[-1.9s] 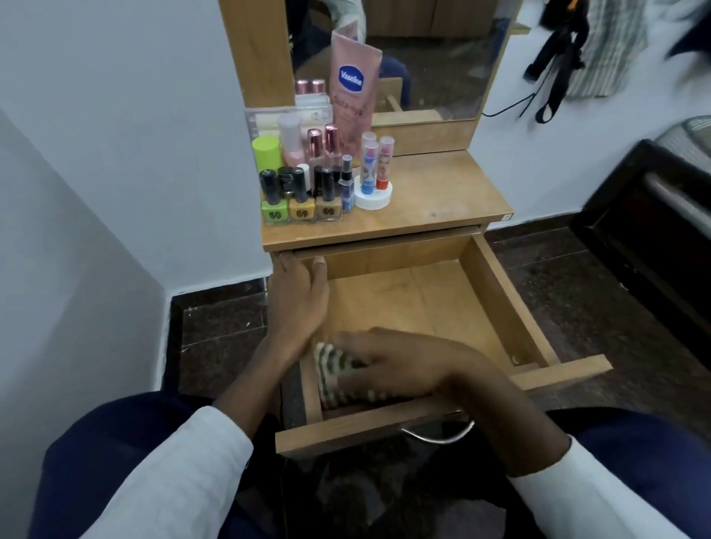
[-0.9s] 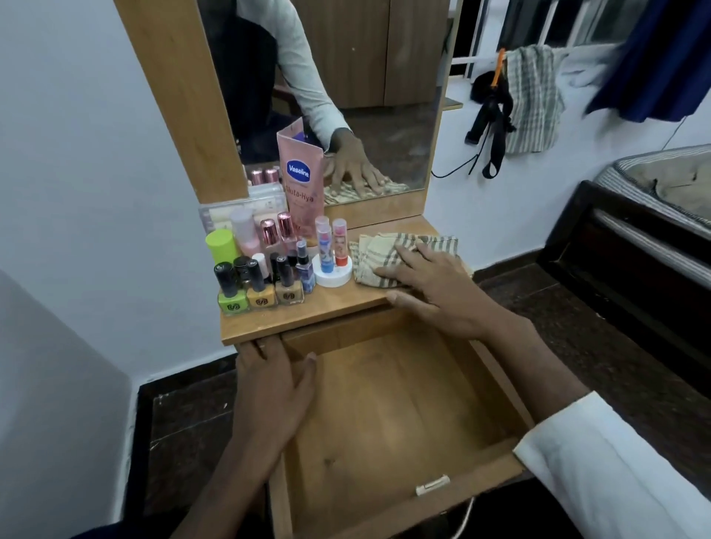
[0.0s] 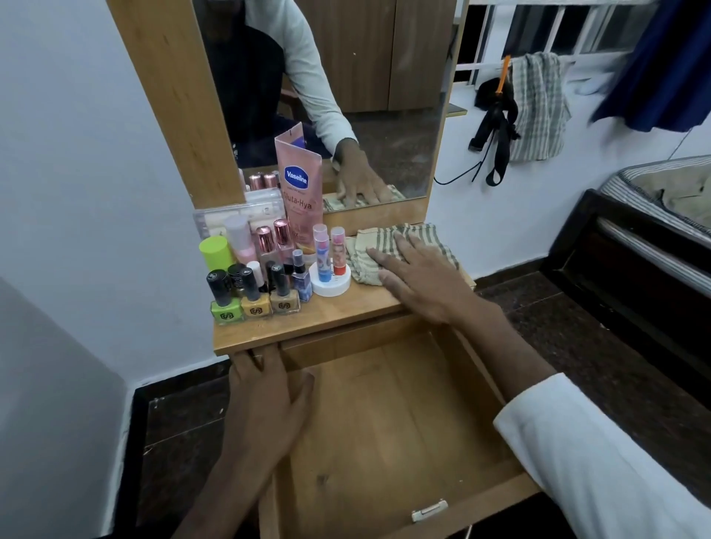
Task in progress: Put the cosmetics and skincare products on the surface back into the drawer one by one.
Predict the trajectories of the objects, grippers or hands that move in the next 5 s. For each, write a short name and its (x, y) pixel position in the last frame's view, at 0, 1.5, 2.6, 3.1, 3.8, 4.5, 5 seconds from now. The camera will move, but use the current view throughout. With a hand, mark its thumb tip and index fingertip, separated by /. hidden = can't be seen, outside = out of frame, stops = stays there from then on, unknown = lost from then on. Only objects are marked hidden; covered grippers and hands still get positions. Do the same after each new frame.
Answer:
pink Vaseline tube: (300, 191) (350, 138) (394, 401) (400, 398) (454, 401) stops
left hand: (312, 367)/(277, 338) (332, 366)/(337, 345) (363, 409)/(372, 397) (358, 399)/(363, 399) (290, 340)/(304, 335) (159, 278)/(187, 254) (151, 256)/(192, 238)
right hand: (381, 268)/(372, 242) (350, 126)/(369, 106) (390, 369)/(396, 360) (398, 406)/(372, 368) (364, 344)/(357, 302) (268, 178)/(303, 216) (247, 173)/(282, 219)

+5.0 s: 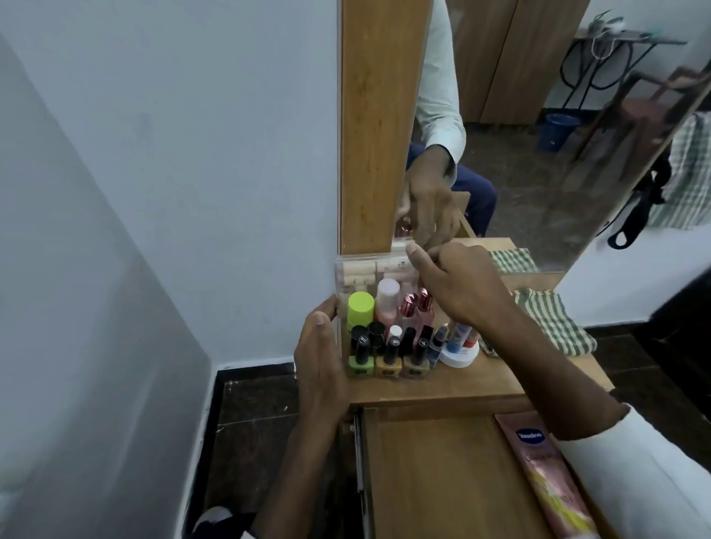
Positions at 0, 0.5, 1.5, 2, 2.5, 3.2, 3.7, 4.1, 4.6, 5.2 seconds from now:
clear plastic box of false nails: (378, 273) (349, 243) (467, 473) (428, 464) (424, 474) stops
green nail polish bottle: (361, 358) (361, 358) (361, 358) (361, 358) (361, 358) (361, 360) (404, 475) outside outside outside
yellow nail polish bottle: (389, 359) (389, 359) (389, 359) (389, 359) (389, 359) (391, 365) (450, 485) outside outside outside
left hand: (316, 312)/(343, 291) (295, 316)/(302, 268) (381, 427)/(390, 450) (363, 413)/(370, 432) (361, 405)/(360, 386) (363, 374)/(355, 348) (408, 477)/(410, 444) outside outside (369, 407)/(376, 390)
right hand: (409, 241)/(429, 288) (394, 223)/(401, 216) (500, 450)/(503, 439) (457, 440)/(463, 442) (462, 444)/(462, 448) (394, 375)/(401, 345) (456, 480)/(450, 456) outside outside (441, 508)/(435, 495)

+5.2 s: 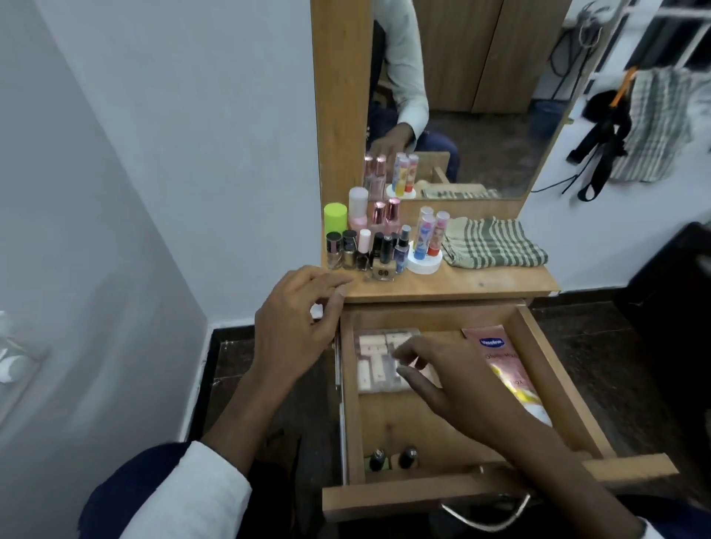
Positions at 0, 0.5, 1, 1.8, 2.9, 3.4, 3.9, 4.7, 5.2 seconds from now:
glitter polish with wide dark cap: (334, 250) (330, 250) (326, 269) (378, 419) (369, 439) stops
glitter polish with wide dark cap: (349, 249) (350, 244) (368, 304) (401, 415) (388, 439) stops
dark nail polish with white cap: (363, 250) (363, 250) (363, 250) (363, 250) (363, 250) (364, 249) (336, 257) (377, 368) (365, 410)
dark nail polish with slim black cap: (375, 248) (375, 248) (375, 248) (375, 248) (375, 248) (378, 249) (392, 295) (419, 378) (386, 414)
left hand: (339, 288)/(346, 275) (334, 265)/(323, 241) (326, 270)/(316, 244) (389, 427)/(384, 395) (355, 293)/(356, 276) (363, 264)/(357, 232) (339, 255)/(331, 245) (389, 361)/(384, 345) (378, 411)/(372, 393)
right hand: (400, 369)/(397, 362) (351, 249)/(361, 228) (344, 263)/(351, 252) (400, 421)/(397, 400) (399, 338)/(396, 327) (387, 246)/(393, 230) (373, 232)/(386, 231) (420, 366)/(417, 362) (386, 400)/(383, 391)

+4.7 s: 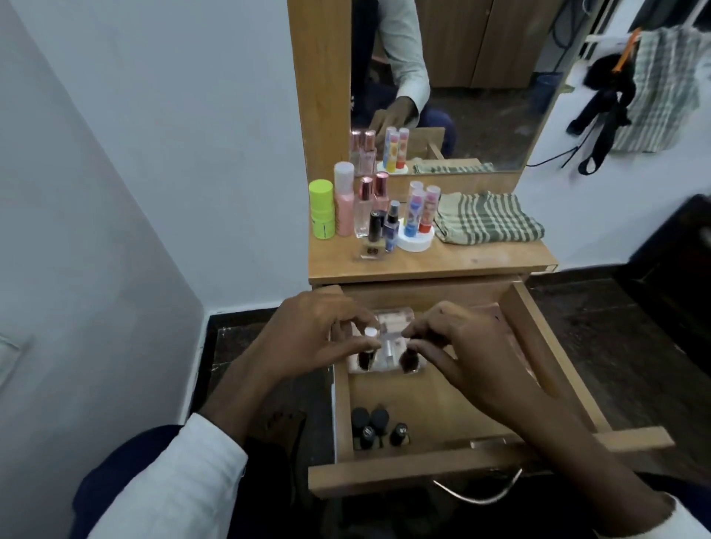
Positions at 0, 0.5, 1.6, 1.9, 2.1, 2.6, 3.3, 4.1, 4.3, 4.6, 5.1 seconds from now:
beige nail polish bottle: (372, 240) (372, 240) (372, 240) (372, 240) (374, 237) (392, 310) (423, 416) (427, 433) stops
dark nail polish with white cap: (368, 348) (356, 391) (358, 398) stops
dark nail polish with slim black cap: (410, 357) (377, 395) (372, 402) stops
small blue spray bottle: (391, 228) (391, 228) (391, 228) (391, 228) (391, 228) (416, 304) (455, 378) (398, 411) stops
left hand: (378, 341)/(374, 324) (368, 391)/(362, 373) (358, 275)/(362, 266) (374, 243)/(359, 196) (377, 238)/(369, 204) (396, 297)/(389, 275) (434, 404)/(428, 383) (400, 302)/(396, 330) (395, 294)/(393, 320) (381, 258)/(381, 240) (388, 233)/(376, 220)
right hand: (410, 345)/(408, 341) (376, 380)/(373, 371) (396, 311)/(389, 299) (397, 232)/(404, 179) (393, 228)/(393, 188) (421, 288)/(428, 284) (453, 362)/(463, 357) (395, 409)/(407, 399) (400, 402)/(405, 396) (423, 287)/(424, 273) (423, 218)/(432, 190)

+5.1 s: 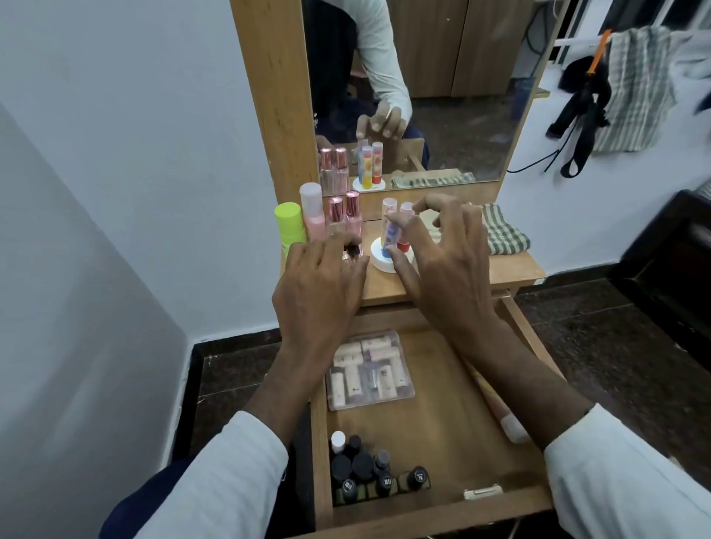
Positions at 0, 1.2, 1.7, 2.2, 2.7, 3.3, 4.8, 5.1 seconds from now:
small clear bottle with black cap: (352, 252) (373, 447) stops
blue lip balm tube: (391, 233) (384, 357) (337, 416) stops
yellow lip balm tube: (389, 208) (389, 208) (389, 208) (389, 208) (398, 228) (369, 379) (351, 421) (351, 421)
red lip balm tube: (405, 224) (405, 224) (405, 224) (405, 224) (409, 232) (389, 363) (372, 428) (372, 428)
left hand: (362, 256)/(348, 242) (374, 389)/(368, 393) (341, 301)/(351, 333) (362, 257)/(364, 229) (388, 235)/(380, 211) (360, 368)/(366, 342) (348, 320)/(343, 282) (358, 324)/(343, 273)
right hand: (398, 239)/(406, 208) (389, 359)/(390, 345) (328, 422)/(329, 408) (407, 266)/(409, 252) (413, 240)/(418, 210) (392, 360)/(394, 339) (398, 315)/(401, 307) (392, 271)/(405, 239)

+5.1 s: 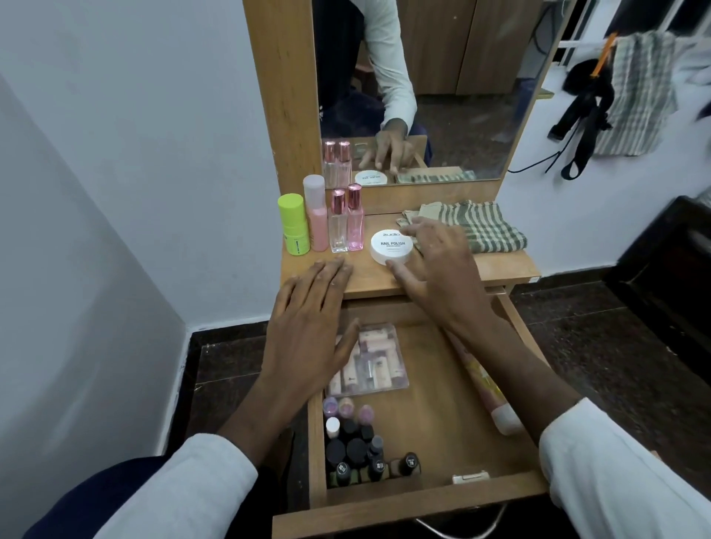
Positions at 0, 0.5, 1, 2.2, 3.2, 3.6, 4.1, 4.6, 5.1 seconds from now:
round white nail polish remover tub: (391, 247) (392, 246) (401, 401) (397, 419) stops
clear perfume bottle with rose cap: (339, 222) (339, 222) (339, 222) (333, 216) (365, 239) (392, 285) (405, 301) (406, 312) (413, 344)
pink perfume bottle with rose cap: (355, 219) (355, 219) (355, 219) (352, 217) (380, 242) (438, 305) (422, 384) (442, 397) (437, 425)
left hand: (356, 315)/(342, 265) (352, 314)/(341, 263) (353, 313)/(341, 264) (334, 235)/(318, 187) (354, 249)/(353, 221) (387, 287)/(395, 251) (399, 300)/(407, 265) (404, 311)/(410, 272) (414, 342)/(424, 305)
right hand: (391, 264)/(404, 233) (389, 268)/(404, 252) (403, 432)/(390, 370) (357, 239)/(368, 180) (376, 247)/(397, 207) (451, 298)/(457, 263) (427, 382)/(420, 344) (452, 383)/(435, 350) (427, 405)/(417, 375)

